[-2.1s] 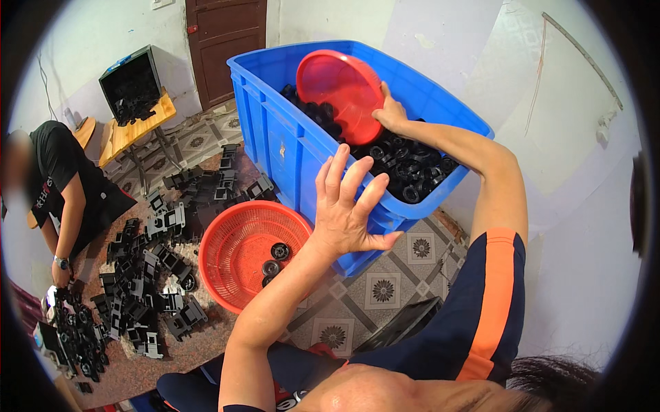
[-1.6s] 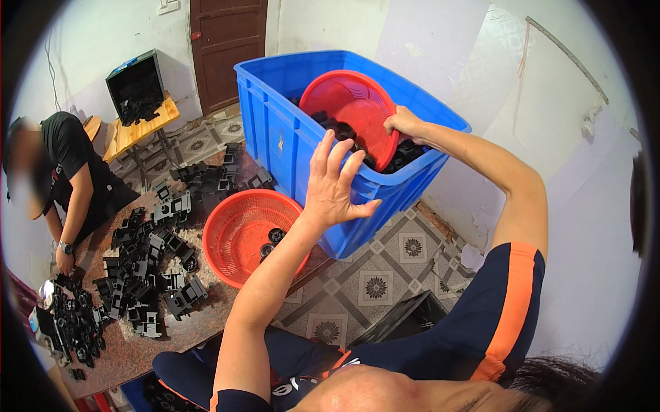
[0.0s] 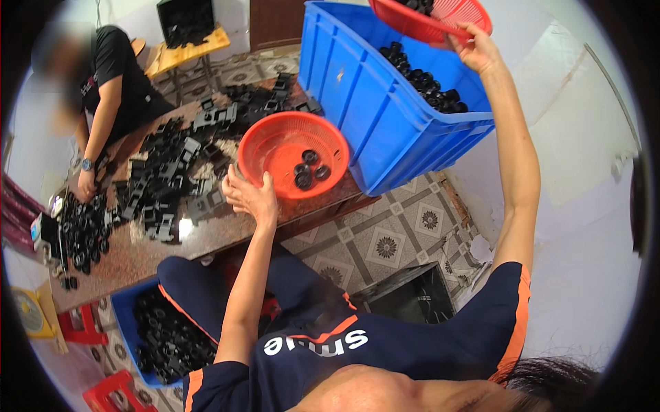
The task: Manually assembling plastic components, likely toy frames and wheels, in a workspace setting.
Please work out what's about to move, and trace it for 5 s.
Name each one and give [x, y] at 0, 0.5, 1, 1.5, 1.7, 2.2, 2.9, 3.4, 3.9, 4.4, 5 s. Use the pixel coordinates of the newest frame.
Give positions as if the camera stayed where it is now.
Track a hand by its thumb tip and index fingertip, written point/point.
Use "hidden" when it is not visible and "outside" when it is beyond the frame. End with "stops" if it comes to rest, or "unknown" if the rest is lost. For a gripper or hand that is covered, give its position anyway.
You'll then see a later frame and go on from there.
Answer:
red plastic colander: [430, 18] [284, 61] [252, 114] [284, 75] [450, 5] [398, 45] [407, 73] [412, 78] [427, 58] [423, 0] [289, 105]
orange plastic basket: [293, 157] [262, 166] [270, 167] [267, 168] [274, 159] stops
left hand: [267, 175]/[230, 166] [227, 187]/[216, 180] [236, 180]/[228, 176] [236, 194]/[217, 183] [253, 170]/[233, 154] [428, 125]/[413, 95] [427, 120]/[413, 90] [423, 116]/[409, 90] [425, 117]/[412, 90] [343, 110]/[326, 74] [227, 146]/[207, 141]
right hand: [456, 21]/[448, 21] [336, 67]/[332, 69] [317, 136]/[311, 94] [386, 98]/[388, 60] [479, 33]/[492, 6] [422, 59]/[423, 32] [437, 93]/[431, 89] [442, 88]/[436, 87] [460, 75]/[455, 72] [469, 13]/[463, 11] [340, 112]/[336, 103]

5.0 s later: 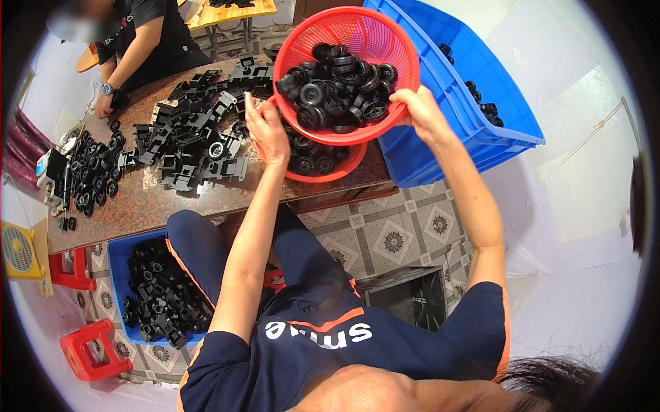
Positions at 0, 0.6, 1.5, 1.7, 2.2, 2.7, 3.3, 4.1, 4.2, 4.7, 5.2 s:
red plastic colander: [346, 75] [334, 88] [309, 80] [325, 80] [452, 30] [451, 60] hidden hidden hidden hidden hidden
black toy chassis: hidden hidden hidden hidden hidden hidden [227, 165] [213, 191] [214, 196] stops
black toy wheel: hidden hidden hidden hidden hidden hidden [215, 133] [223, 167] [229, 163] [215, 174] [209, 179]
left hand: [272, 102]/[249, 93] [347, 119]/[318, 87] [343, 123]/[320, 98] [351, 118]/[324, 94] [337, 117]/[325, 98] [270, 135]/[253, 116] [235, 180]/[228, 159] [188, 174]/[206, 171] stops
right hand: [394, 94]/[391, 85] [360, 139]/[384, 120] [346, 125]/[374, 112] [352, 122]/[376, 108] [436, 71]/[471, 84] [305, 95]/[307, 82] [213, 143]/[216, 122] [231, 175]/[225, 150] [237, 175]/[230, 150] [221, 190]/[215, 158] [217, 195]/[210, 165]

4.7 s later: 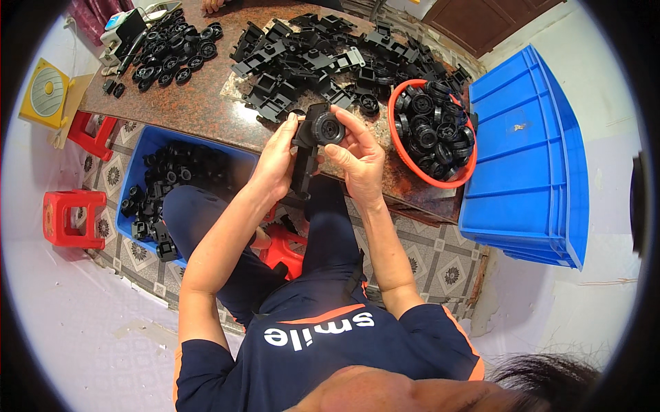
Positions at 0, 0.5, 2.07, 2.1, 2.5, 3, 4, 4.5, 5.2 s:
black toy chassis: [306, 150] [302, 151] [278, 138] [278, 138] [277, 140] [280, 141] [296, 177] [302, 156] [303, 158]
black toy wheel: [328, 129] [320, 130] [258, 119] [258, 119] [264, 121] [268, 122] hidden hidden hidden
black toy wheel: hidden hidden hidden hidden hidden hidden hidden [359, 104] [311, 139]
left hand: [291, 115]/[310, 122] [290, 114]/[310, 120] [263, 109]/[264, 118] [263, 109]/[264, 118] [267, 110]/[264, 116] [273, 113]/[269, 118] [258, 152]/[309, 139] [311, 181]/[300, 123] [313, 186]/[296, 117]
right hand: [326, 149]/[337, 113] [319, 151]/[329, 117] [305, 145]/[298, 132] [304, 146]/[297, 134] [296, 152]/[290, 141] [291, 160]/[297, 146] [311, 184]/[309, 141] [357, 109]/[364, 101] [327, 137]/[324, 127]

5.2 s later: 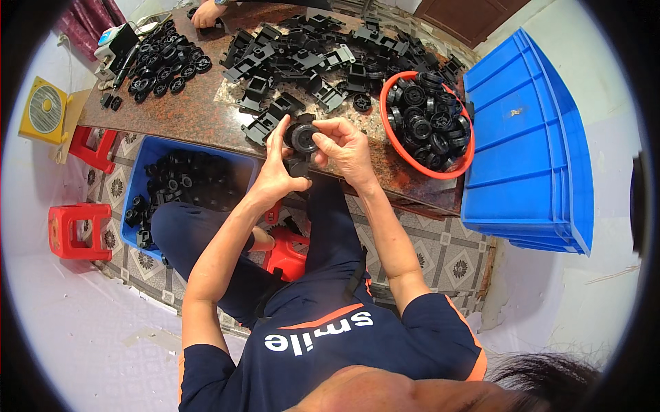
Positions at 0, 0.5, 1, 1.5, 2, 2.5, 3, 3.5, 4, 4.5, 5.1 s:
black toy chassis: [298, 158] [300, 158] [302, 162] [285, 157] [286, 146] [287, 141] [272, 135] [167, 161] hidden hidden hidden
black toy wheel: [304, 138] [311, 136] [306, 150] [279, 125] [278, 120] [277, 121] [262, 110] [156, 152] hidden hidden hidden
black toy wheel: [362, 103] [362, 103] [362, 103] [359, 102] [304, 153] [301, 154] [288, 162] [168, 171] hidden hidden hidden
left hand: [308, 184]/[288, 117] [309, 183]/[288, 117] [316, 162]/[306, 129] [285, 130]/[277, 119] [281, 126]/[263, 114] [289, 134]/[263, 118] [270, 140]/[227, 117] [112, 219]/[99, 226] [201, 205]/[173, 205] [204, 206]/[184, 207] [223, 215]/[197, 205]
right hand: [318, 134]/[315, 125] [322, 134]/[320, 123] [322, 145]/[313, 123] [352, 107]/[363, 99] [314, 146]/[307, 138] [307, 146]/[300, 137] [277, 140]/[266, 131] [178, 155]/[185, 146] [274, 147]/[267, 119] [270, 145]/[263, 116] [271, 145]/[261, 118]

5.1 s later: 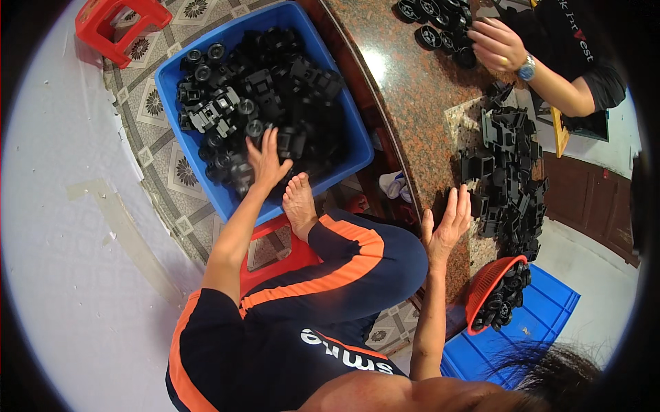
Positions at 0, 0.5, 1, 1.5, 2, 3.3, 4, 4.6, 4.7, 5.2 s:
black toy chassis: [476, 166] [476, 166] [476, 166] [480, 234] [480, 245] [468, 257] [469, 247] [472, 244] [472, 243] [472, 264]
black toy wheel: hidden hidden hidden hidden hidden [488, 283] [504, 253] [504, 249] [504, 249] [507, 270]
black toy wheel: hidden hidden hidden hidden hidden hidden [513, 288] [477, 287] [475, 282] [464, 299]
left hand: [290, 162]/[277, 130] [281, 166]/[262, 141] [265, 155]/[251, 146] [450, 181]/[444, 144] [515, 261]/[501, 258] [485, 288]/[494, 252] [502, 265]/[497, 249] [505, 266]/[502, 234] [502, 268]/[501, 233] [482, 288]/[505, 236]
right hand: [431, 208]/[457, 189] [432, 209]/[457, 188] [417, 204]/[452, 186] [460, 258]/[479, 259] [518, 282]/[527, 285] [491, 290]/[510, 267] [512, 286]/[521, 279] [480, 291]/[488, 280] [478, 285]/[484, 274] [489, 312]/[496, 269]

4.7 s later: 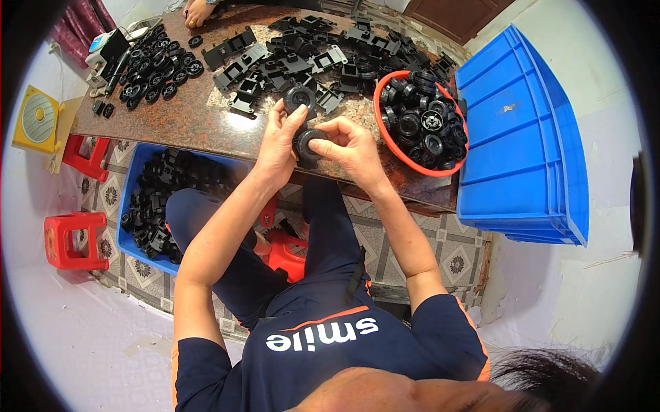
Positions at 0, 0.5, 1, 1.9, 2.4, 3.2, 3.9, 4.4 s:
black toy chassis: [302, 129] [316, 137] [308, 164] [333, 161] [332, 164] [323, 145] [311, 133] [280, 131]
black toy wheel: [300, 101] [318, 103] hidden hidden hidden hidden hidden hidden
black toy wheel: [312, 144] [326, 163] hidden hidden hidden hidden hidden hidden
black toy wheel: hidden hidden hidden [395, 111] [338, 139] [321, 116] [309, 107] [279, 99]
black toy wheel: hidden hidden hidden hidden hidden [438, 109] [322, 150] [285, 156]
left hand: [306, 110]/[295, 97] [324, 139]/[292, 95] [255, 106]/[318, 106] [347, 152]/[328, 114] [345, 155]/[330, 114] [323, 121]/[310, 101] [315, 110]/[292, 93] [287, 132]/[255, 87]
right hand: [316, 143]/[316, 131] [335, 143]/[317, 116] [336, 180]/[338, 135] [407, 108]/[408, 94] [348, 138]/[345, 124] [430, 107]/[441, 99] [323, 147]/[331, 128] [284, 141]/[286, 107]

